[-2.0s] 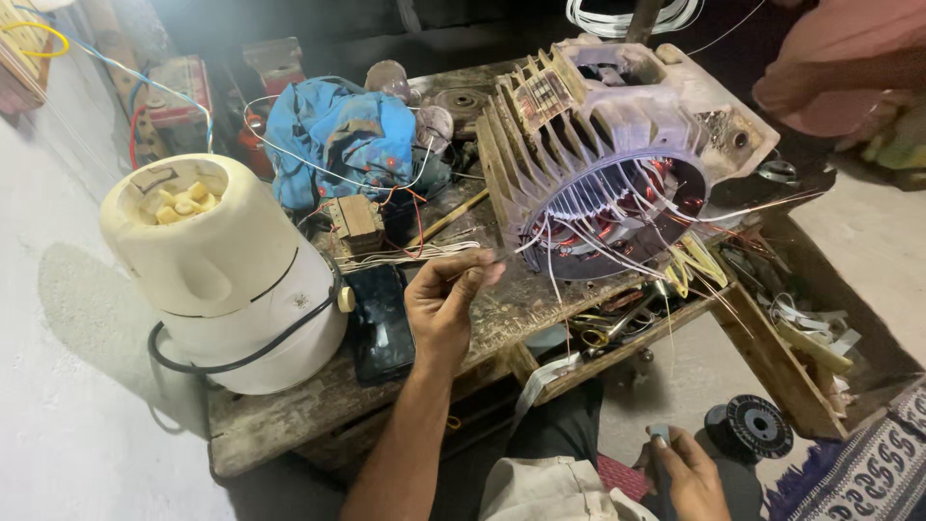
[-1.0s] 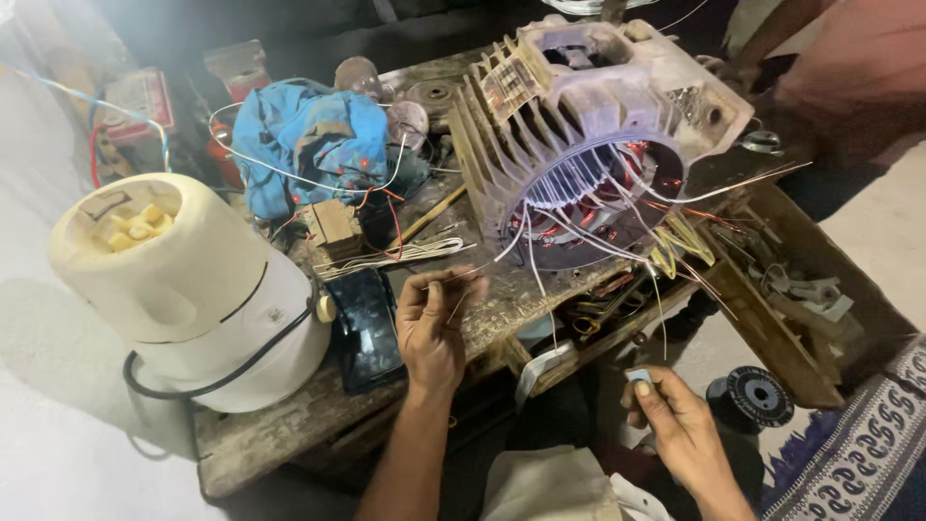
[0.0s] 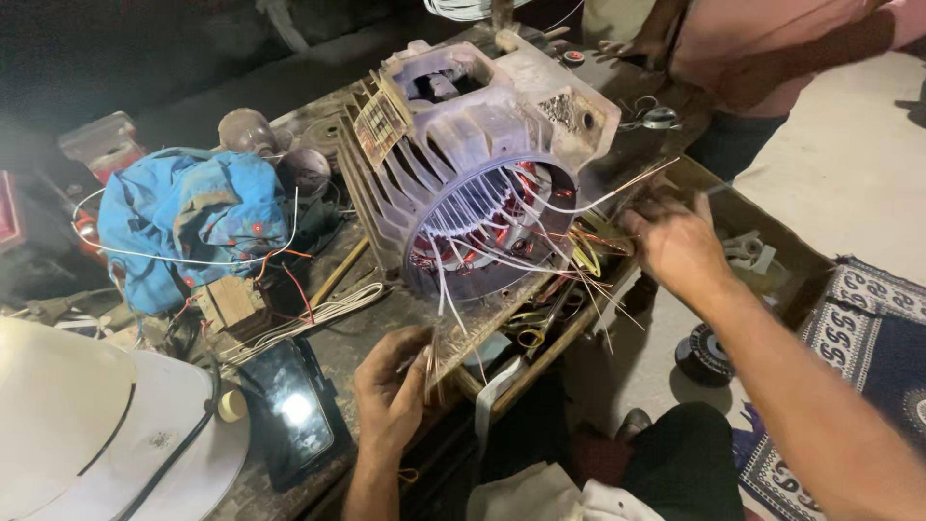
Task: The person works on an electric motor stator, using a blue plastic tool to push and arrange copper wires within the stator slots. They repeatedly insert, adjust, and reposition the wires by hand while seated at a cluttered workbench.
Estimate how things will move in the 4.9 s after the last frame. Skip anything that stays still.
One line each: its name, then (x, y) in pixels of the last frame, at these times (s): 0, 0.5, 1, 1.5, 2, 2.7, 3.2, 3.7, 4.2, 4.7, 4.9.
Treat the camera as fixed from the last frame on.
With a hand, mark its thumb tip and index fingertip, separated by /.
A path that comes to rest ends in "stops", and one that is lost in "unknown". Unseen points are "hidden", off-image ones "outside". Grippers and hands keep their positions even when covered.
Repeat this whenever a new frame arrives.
bunch of white-sleeved copper lead wires: (528, 266) (528, 266) (528, 266) (528, 266) (528, 266) (528, 266) (511, 281) (501, 280) (504, 281) (479, 288) (498, 298)
bunch of long white-sleeved copper lead wires: (586, 207) (586, 207) (586, 207) (586, 207) (586, 207) (586, 207) (586, 207) (586, 207) (586, 207) (579, 238) (573, 236)
left hand: (428, 352)/(429, 336) (436, 361)/(435, 347) (565, 413)/(567, 379) (603, 357)/(594, 320) (527, 375)/(513, 329) (542, 322)/(504, 269) (517, 287)/(518, 269) (510, 311)/(500, 278) (530, 327)/(528, 292) (482, 311)/(478, 299) (516, 317)/(500, 288)
right hand: (642, 234)/(628, 217) (614, 157)/(610, 162) (650, 348)/(600, 348) outside/(919, 323) (609, 362)/(590, 350) (594, 387)/(583, 379) (575, 412)/(568, 396) (528, 286)/(540, 243) (526, 280)/(533, 261) (559, 248)/(560, 238) (549, 255)/(558, 237)

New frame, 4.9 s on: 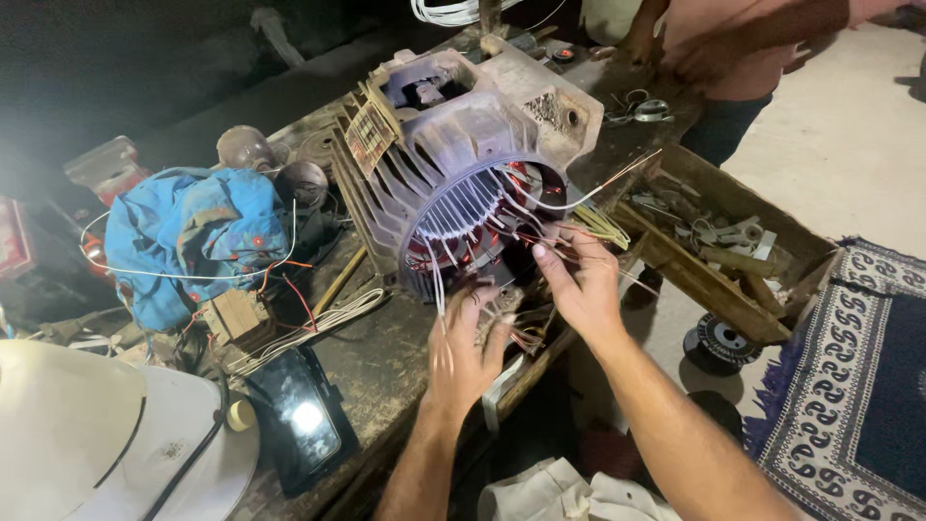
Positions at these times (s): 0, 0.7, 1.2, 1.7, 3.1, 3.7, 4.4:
bunch of white-sleeved copper lead wires: (492, 297) (511, 280) (518, 289) (586, 312) stops
bunch of long white-sleeved copper lead wires: (564, 232) (571, 229) (561, 239) (570, 229) (578, 239) (589, 238) (571, 222)
left hand: (510, 315)/(492, 287) (529, 330)/(543, 294) (545, 331)/(544, 278) (512, 241)/(520, 170) (549, 243)/(562, 198) (555, 226)/(524, 188) (503, 128)/(517, 131)
right hand: (542, 252)/(550, 233) (560, 231)/(562, 221) (551, 241)/(553, 235) (563, 232)/(565, 225) (574, 234)/(577, 223) (571, 248)/(576, 234) (574, 229)/(573, 219)

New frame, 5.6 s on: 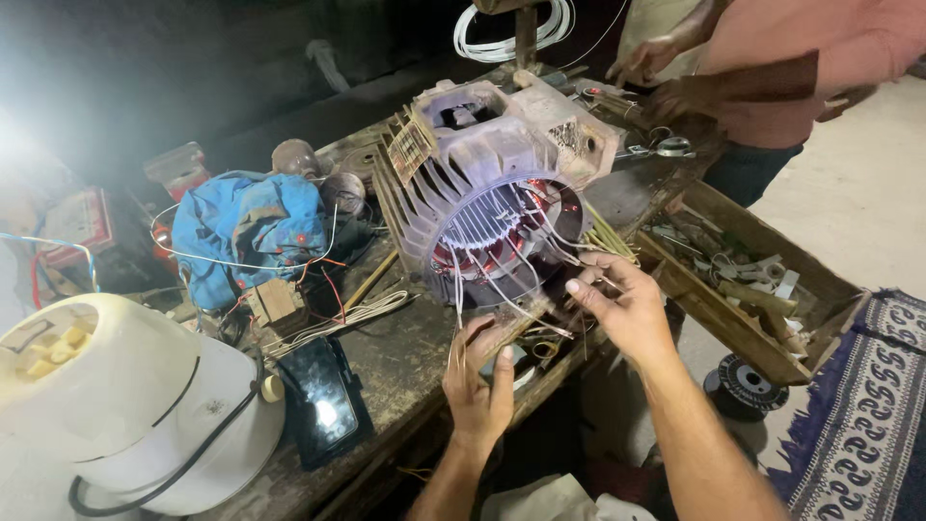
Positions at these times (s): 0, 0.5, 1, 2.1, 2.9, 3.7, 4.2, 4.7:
bunch of white-sleeved copper lead wires: (459, 304) (455, 311) hidden (454, 312) (437, 282) (444, 309) stops
left hand: (505, 350)/(496, 331) (433, 314)/(425, 288) (480, 261)/(486, 198) (470, 324)/(454, 259) (426, 295)/(415, 278) (460, 330)/(458, 322) (512, 332)/(516, 317) (505, 342)/(500, 326)
right hand: (572, 286)/(580, 260) (573, 272)/(575, 249) (574, 258)/(572, 245) (581, 334)/(579, 329) (560, 277)/(550, 296) (506, 301)/(502, 311) (511, 335)/(500, 334) (520, 332)/(521, 348)

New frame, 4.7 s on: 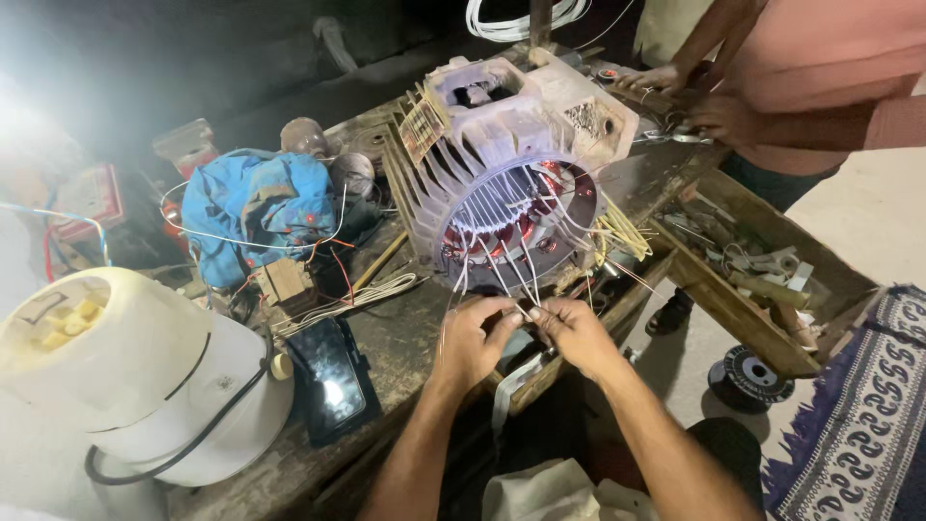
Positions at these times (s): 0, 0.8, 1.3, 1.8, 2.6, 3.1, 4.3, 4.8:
bunch of white-sleeved copper lead wires: (460, 282) (444, 261) (418, 248) (447, 258) (445, 275) (443, 281) (474, 272) (474, 272)
bunch of white-sleeved copper lead wires: (521, 289) (529, 276) (529, 276) (523, 272) (518, 290) (519, 292) (552, 277) (552, 277)
bunch of long white-sleeved copper lead wires: (586, 232) (581, 218) (597, 200) (623, 225) stops
left hand: (516, 319)/(511, 303) (482, 221)/(434, 178) (390, 208)/(388, 183) (471, 280)/(400, 207) (464, 286)/(449, 279) (428, 302)/(430, 296) (512, 304)/(502, 303) (494, 334)/(486, 326)
right hand: (530, 311)/(531, 327) (571, 239)/(582, 206) (622, 178)/(614, 196) (546, 298)/(548, 284) (528, 316)/(536, 310) (525, 318)/(532, 303) (641, 272)/(640, 274) (641, 241)/(613, 210)

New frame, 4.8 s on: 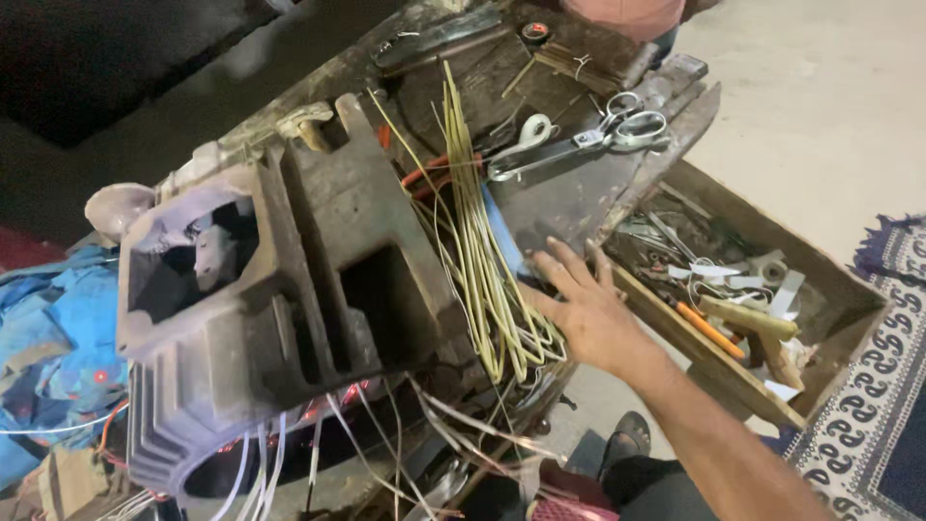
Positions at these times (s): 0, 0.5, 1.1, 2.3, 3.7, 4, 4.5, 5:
thin blue blade tool: (502, 232) (535, 259) (613, 311) outside outside outside (552, 422) outside
bunch of long white-sleeved copper lead wires: (470, 427) (470, 427) (470, 427) (470, 427) (470, 427) (470, 427) (443, 406) (446, 417)
left hand: (353, 487)/(343, 479) outside outside outside/(330, 518) outside/(392, 511) (397, 513)/(370, 444) (380, 476)/(384, 442) (376, 453)/(396, 451)
right hand: (558, 318)/(517, 282) (592, 322)/(563, 307) (716, 365)/(723, 358) outside/(564, 473) outside outside (545, 367)/(534, 345) (401, 514)/(451, 500)

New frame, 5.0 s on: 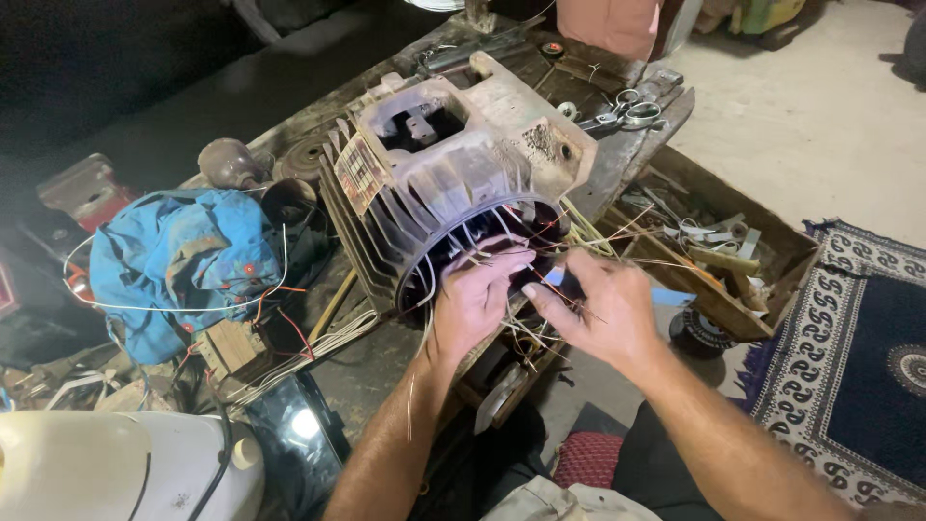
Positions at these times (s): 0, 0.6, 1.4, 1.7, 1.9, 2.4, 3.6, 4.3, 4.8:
thin blue blade tool: (622, 287) (633, 307) (556, 293) (598, 295) (629, 279) (749, 201) (552, 277) (557, 342) (763, 148)
left hand: (505, 267)/(526, 252) (503, 269)/(522, 256) (507, 272)/(519, 259) (495, 275)/(518, 259) (498, 273)/(517, 259) (511, 271)/(522, 258) (512, 272)/(520, 256) (512, 264)/(519, 250) (516, 249)/(522, 237)
right hand: (534, 290)/(565, 279) (548, 316)/(573, 320) (539, 300)/(546, 284) (514, 281)/(544, 276) (521, 283)/(547, 287) (585, 275)/(625, 265) (537, 278)/(543, 300) (548, 272)/(545, 294) (585, 254)/(625, 236)

